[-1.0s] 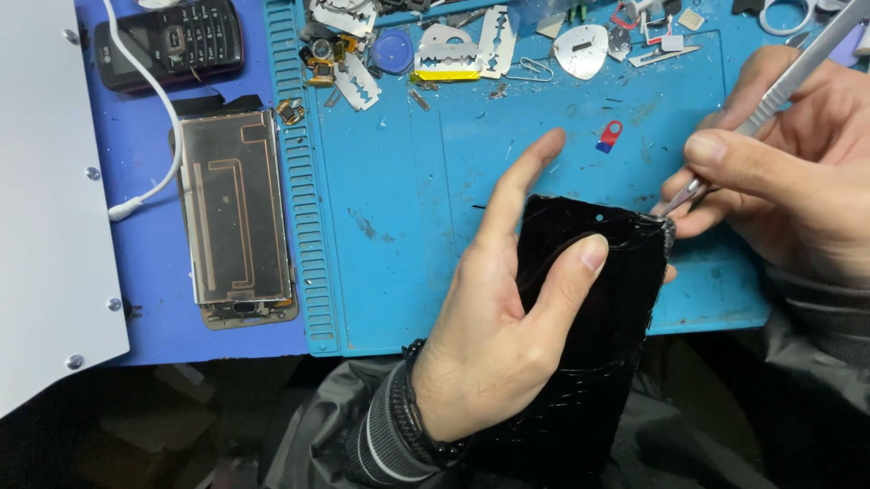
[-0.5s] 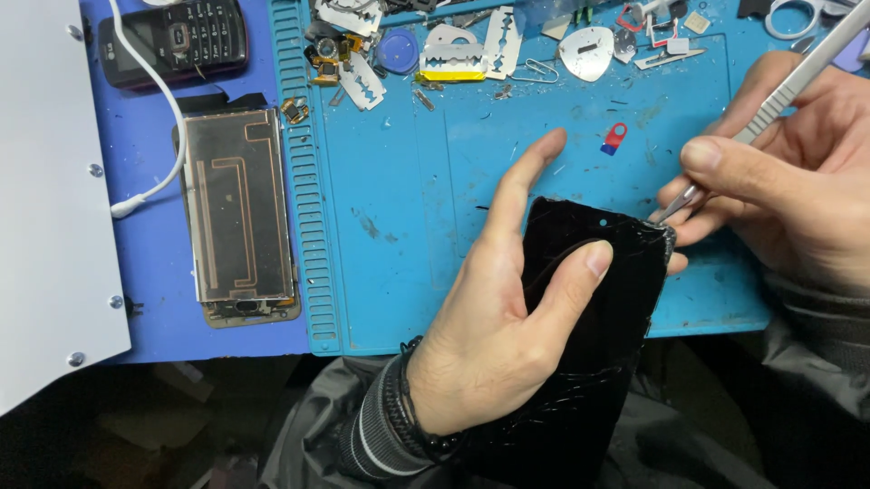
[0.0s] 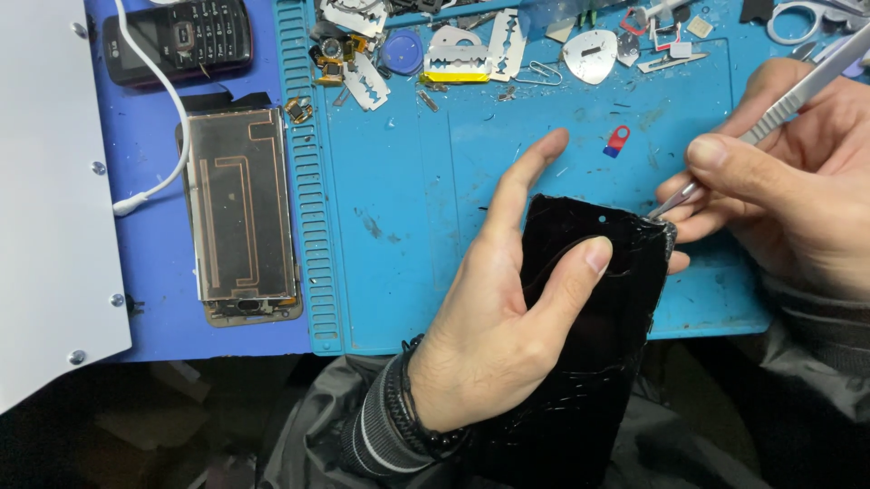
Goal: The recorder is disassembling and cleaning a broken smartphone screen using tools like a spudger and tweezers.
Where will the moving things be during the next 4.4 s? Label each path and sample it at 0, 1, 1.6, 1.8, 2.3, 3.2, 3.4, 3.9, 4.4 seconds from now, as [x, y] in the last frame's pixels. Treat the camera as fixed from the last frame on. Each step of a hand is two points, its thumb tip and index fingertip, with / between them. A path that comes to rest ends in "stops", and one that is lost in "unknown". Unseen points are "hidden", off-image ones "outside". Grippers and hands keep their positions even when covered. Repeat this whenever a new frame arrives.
cracked black smartphone screen: [575, 348] [568, 345] [552, 340] [405, 335] [324, 407] [266, 434] [252, 440] [237, 480] [283, 478]
metal scalpel: [775, 117] [804, 129] [784, 114] [782, 120] [587, 155] [490, 175] [486, 181] [460, 128] hidden
left hand: [596, 258]/[567, 133] [581, 251]/[552, 132] [556, 243]/[536, 129] [355, 232]/[309, 107] [270, 304]/[222, 187] [205, 337]/[166, 219] [183, 343]/[140, 222] [168, 395]/[107, 258] [230, 384]/[163, 259]
right hand: [702, 152]/[716, 147] [791, 112]/[776, 88] [811, 99]/[753, 96] [819, 76]/[738, 108] [535, 194]/[527, 169] [513, 176]/[498, 164] [508, 171]/[507, 159] [500, 156]/[519, 144] [695, 140]/[702, 121]

